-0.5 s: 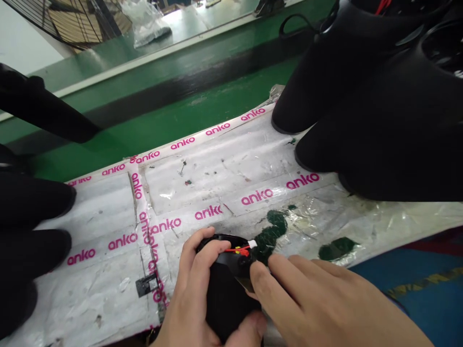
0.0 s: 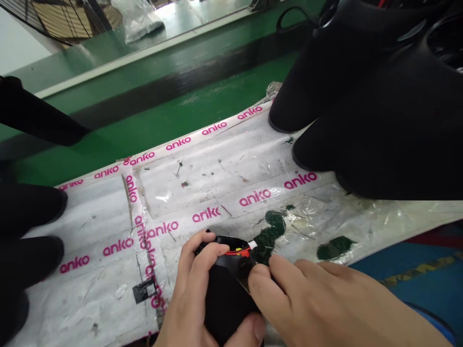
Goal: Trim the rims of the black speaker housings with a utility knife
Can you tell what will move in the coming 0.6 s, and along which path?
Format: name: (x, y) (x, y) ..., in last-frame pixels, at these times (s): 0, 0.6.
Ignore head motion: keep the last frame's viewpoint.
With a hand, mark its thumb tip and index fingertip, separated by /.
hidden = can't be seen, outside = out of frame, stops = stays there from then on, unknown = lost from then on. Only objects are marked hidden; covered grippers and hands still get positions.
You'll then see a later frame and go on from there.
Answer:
black speaker housing: (227, 292) (248, 333)
left hand: (236, 301)/(225, 248) (244, 292)/(240, 245)
right hand: (258, 278)/(256, 272) (293, 288)/(267, 282)

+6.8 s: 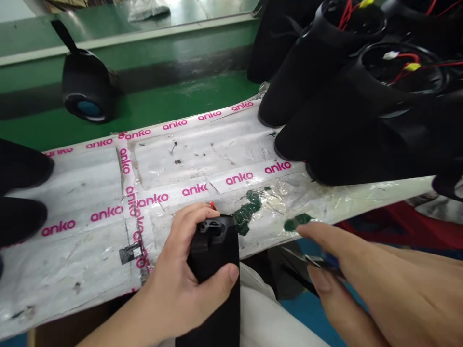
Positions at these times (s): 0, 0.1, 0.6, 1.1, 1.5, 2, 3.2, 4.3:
black speaker housing: (214, 281) (215, 281) (215, 267) (215, 262) (219, 268) (202, 285) (184, 262) (191, 265)
blue utility knife: (324, 263) (295, 256) (245, 254) (247, 254) (261, 251) (277, 247) (228, 243) (224, 255)
left hand: (229, 257)/(219, 219) (229, 258)/(220, 219) (229, 261)/(224, 218) (226, 259)/(226, 219) (230, 260)/(231, 221) (216, 264)/(202, 211) (183, 262)/(187, 214) (209, 275)/(200, 216)
right hand: (317, 268)/(283, 246) (311, 267)/(277, 253) (266, 259)/(238, 247) (260, 255)/(238, 245) (255, 268)/(250, 247) (263, 256)/(255, 225) (214, 228)/(206, 245) (245, 250)/(218, 242)

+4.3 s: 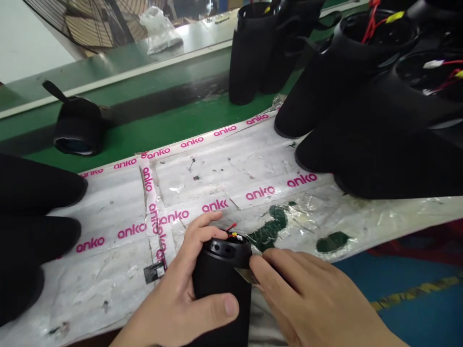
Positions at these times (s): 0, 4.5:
black speaker housing: (223, 292) (243, 303)
blue utility knife: (255, 280) (304, 285)
left hand: (243, 305)/(227, 236) (254, 319)/(240, 225)
right hand: (279, 275)/(247, 264) (270, 289)/(263, 261)

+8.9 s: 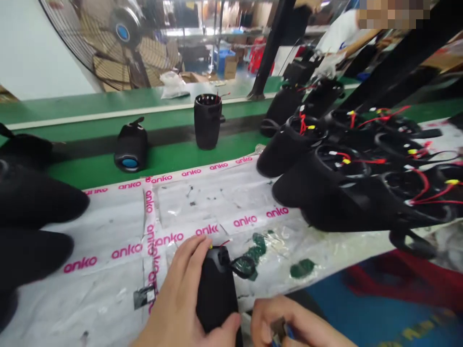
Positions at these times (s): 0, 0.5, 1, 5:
black speaker housing: (217, 301) (214, 298) (211, 289) hidden
left hand: (212, 302)/(208, 240) (206, 307)/(207, 240) (220, 307)/(212, 243) unknown

